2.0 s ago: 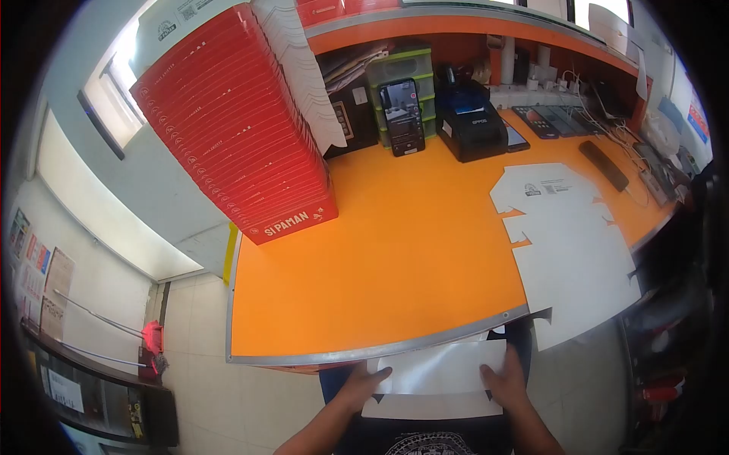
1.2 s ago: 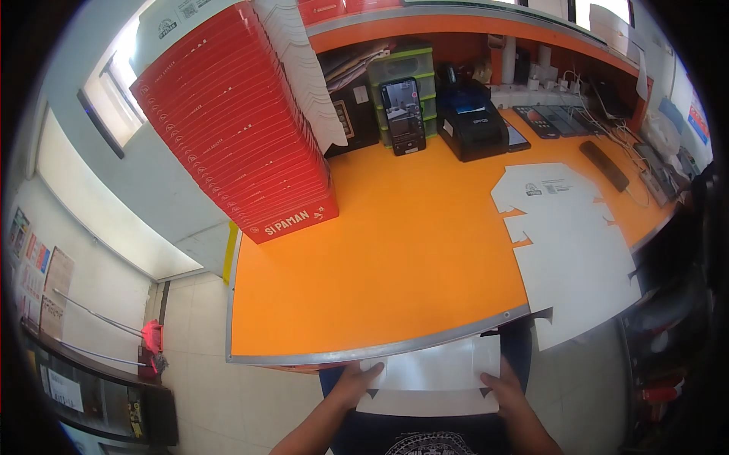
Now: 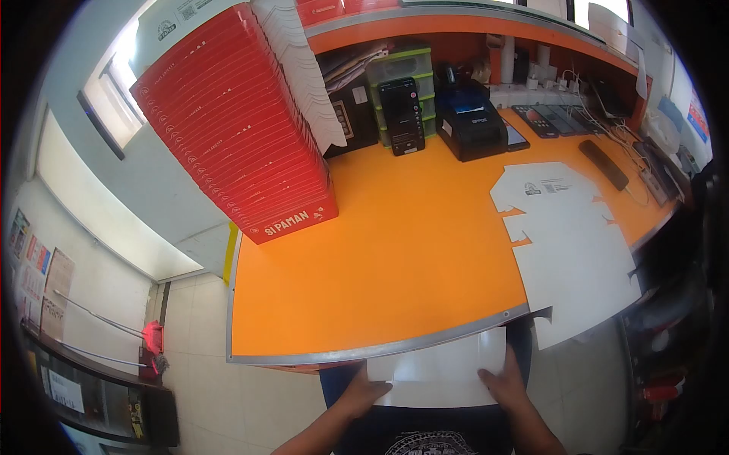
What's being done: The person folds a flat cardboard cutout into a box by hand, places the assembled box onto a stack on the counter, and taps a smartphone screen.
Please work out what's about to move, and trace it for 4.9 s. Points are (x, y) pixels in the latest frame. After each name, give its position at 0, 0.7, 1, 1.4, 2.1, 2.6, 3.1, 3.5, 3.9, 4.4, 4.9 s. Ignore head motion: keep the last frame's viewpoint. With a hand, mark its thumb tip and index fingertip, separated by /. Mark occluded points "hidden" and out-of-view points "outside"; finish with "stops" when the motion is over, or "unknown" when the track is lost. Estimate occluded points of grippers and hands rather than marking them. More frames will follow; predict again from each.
left hand: (390, 386)/(386, 362) (391, 380)/(377, 353) (396, 376)/(386, 349) (394, 376)/(388, 350) (385, 360)/(388, 353) (367, 350)/(372, 343) (372, 364)/(391, 360) (387, 364)/(396, 356) (396, 364)/(398, 359) (399, 359)/(397, 357) (390, 360)/(390, 352)
right hand: (481, 373)/(494, 342) (478, 374)/(488, 347) (479, 372)/(490, 345) (474, 375)/(485, 348) (489, 362)/(499, 331) (481, 358)/(492, 323) (471, 362)/(476, 330) stops

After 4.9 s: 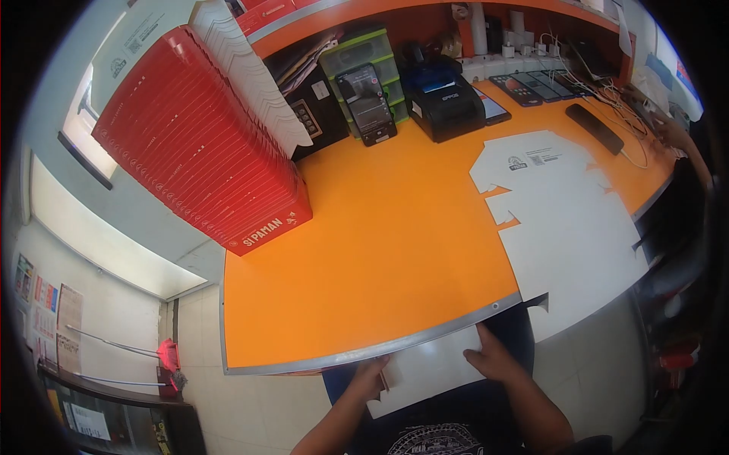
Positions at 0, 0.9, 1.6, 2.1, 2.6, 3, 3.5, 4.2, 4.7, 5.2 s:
bunch of flat white cardboard cutouts: (428, 367) (495, 359) (488, 361) (476, 363) (483, 363) (492, 360) (489, 356) (488, 355) (484, 354) (482, 355)
left hand: (387, 356)/(388, 346) (465, 367)/(473, 353) (459, 375)/(467, 361) (455, 375)/(462, 362) (456, 373)/(463, 360) (455, 372)/(462, 359) (452, 367)/(459, 352) (449, 364)/(454, 348) stops
right hand: (466, 354)/(470, 315) (551, 346)/(551, 328) (533, 350)/(535, 330) (492, 373)/(524, 327) (509, 357)/(526, 326) (544, 335)/(549, 329) (552, 353)/(556, 341) (546, 349)/(553, 335) (535, 353)/(535, 348) (522, 379)/(532, 347)

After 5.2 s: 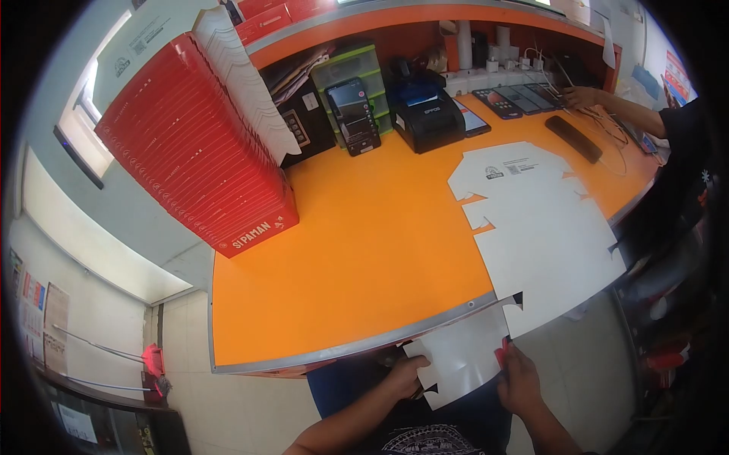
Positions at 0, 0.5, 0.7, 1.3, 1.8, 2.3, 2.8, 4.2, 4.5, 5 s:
bunch of flat white cardboard cutouts: (462, 356) (474, 339) (474, 340) (474, 339) (474, 340) (474, 341) (470, 359) (473, 368) (469, 368) (467, 366)
left hand: (429, 362)/(435, 349) (451, 351)/(451, 338) (450, 353)/(451, 339) (451, 354)/(452, 341) (452, 356)/(455, 346) (444, 356)/(449, 344) (434, 364)/(443, 357) (433, 345)/(443, 344) (417, 330)/(431, 333) (429, 327)/(437, 328)
right hand: (503, 378)/(512, 347) (462, 398)/(472, 372) (466, 395)/(475, 372) (487, 371)/(491, 365) (493, 365)/(509, 348) (475, 380)/(491, 365) (449, 401)/(458, 398) (522, 335)/(531, 321) (521, 337)/(526, 319) (520, 335)/(526, 317)

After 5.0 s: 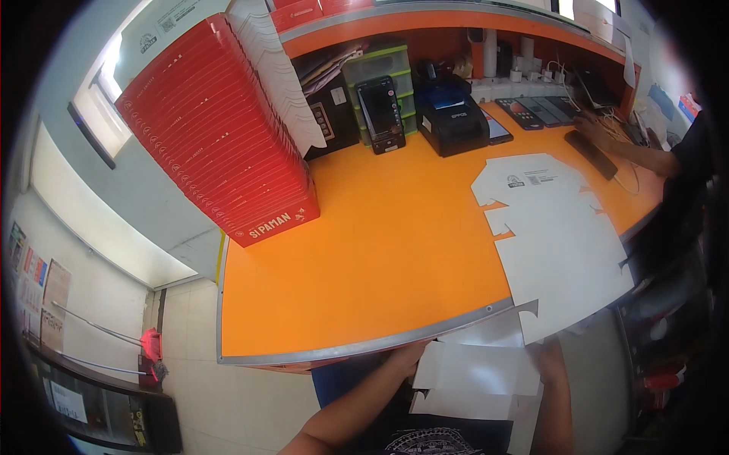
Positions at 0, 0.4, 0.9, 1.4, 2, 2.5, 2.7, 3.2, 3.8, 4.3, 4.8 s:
bunch of flat white cardboard cutouts: (474, 371) (472, 371) (477, 376) (480, 376) (484, 377) (488, 373) (494, 373) (491, 373) (485, 373) (480, 373) (476, 372)
left hand: (440, 330)/(448, 332) (441, 332)/(438, 324) (448, 330)/(445, 324) (457, 331)/(457, 321) (461, 344)/(466, 324) (463, 319)/(463, 315) (462, 327)/(456, 332) (462, 334)/(459, 334) (450, 337)/(447, 335) (442, 338)/(441, 335) (440, 336)/(439, 334)
right hand: (528, 344)/(534, 326) (527, 342)/(530, 333) (530, 346)/(531, 342) (528, 348)/(528, 341) (527, 347)/(527, 338) (545, 338)/(545, 327) (541, 332)/(540, 318) (524, 318)/(535, 306) (526, 333)/(531, 316) (529, 345)/(531, 324) (525, 341)/(526, 324)

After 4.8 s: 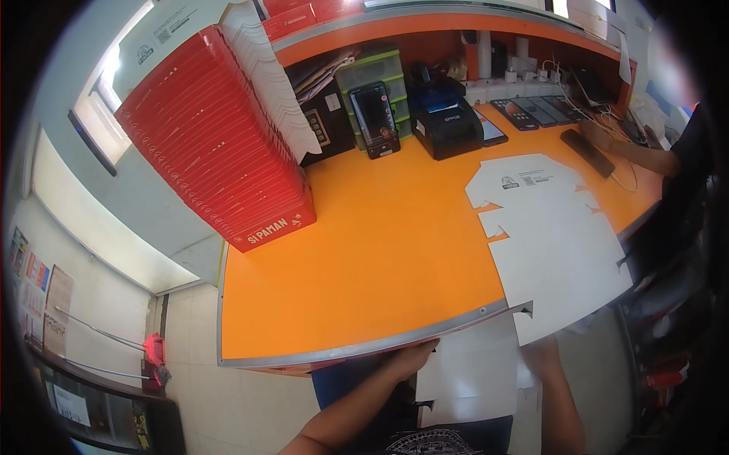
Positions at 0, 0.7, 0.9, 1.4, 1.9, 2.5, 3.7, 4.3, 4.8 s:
bunch of flat white cardboard cutouts: (474, 373) (470, 373) (470, 373) (468, 374) (467, 376) (474, 379) (488, 385) (593, 387) hidden
left hand: (437, 338)/(437, 336) (434, 339)/(435, 338) (434, 339)/(436, 337) (436, 341)/(436, 339) (439, 340)/(438, 334) (438, 343)/(434, 335) (470, 330)/(449, 311) (447, 333)/(456, 333) (437, 364)/(436, 357)
right hand: (523, 342)/(524, 325) (519, 351)/(517, 335) (520, 349)/(518, 333) (506, 354)/(508, 326) (496, 356)/(507, 325) (526, 338)/(532, 331) (528, 388)/(533, 364) (626, 411)/(638, 376) unknown

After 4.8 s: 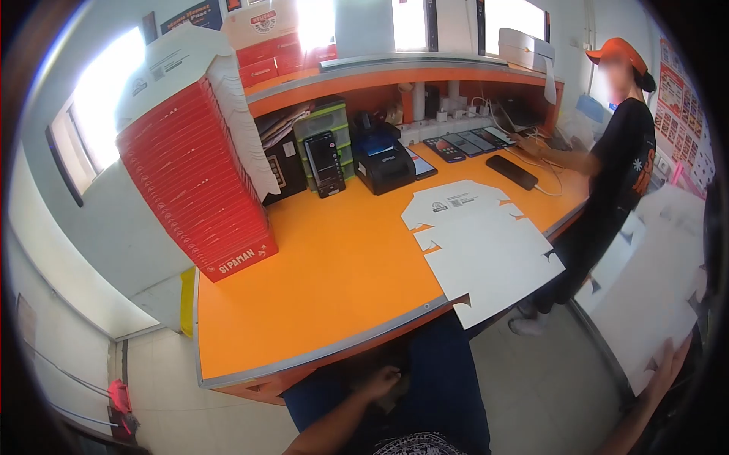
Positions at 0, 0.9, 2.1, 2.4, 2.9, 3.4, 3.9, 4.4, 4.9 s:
bunch of flat white cardboard cutouts: (649, 290) (477, 253) (463, 245) (455, 241) stops
red and white cardboard box cutout: hidden hidden (449, 260) (398, 318) (381, 330) (432, 352) (381, 387) (373, 376) (384, 374)
left hand: (400, 375)/(398, 370) (398, 382)/(396, 374) (404, 378)/(410, 364) (390, 401)/(392, 378) (385, 401)/(387, 384) (391, 397)/(391, 386) (396, 392)/(397, 371) (375, 376)/(384, 377) (397, 404)/(402, 409)
right hand: (674, 342)/(684, 328) (547, 267)/(554, 241) (540, 255)/(545, 254) (498, 304)/(503, 300) (484, 334)/(483, 332) (523, 331)/(526, 328) (467, 366)/(472, 366) (428, 379)/(428, 376) (444, 380)/(443, 373)

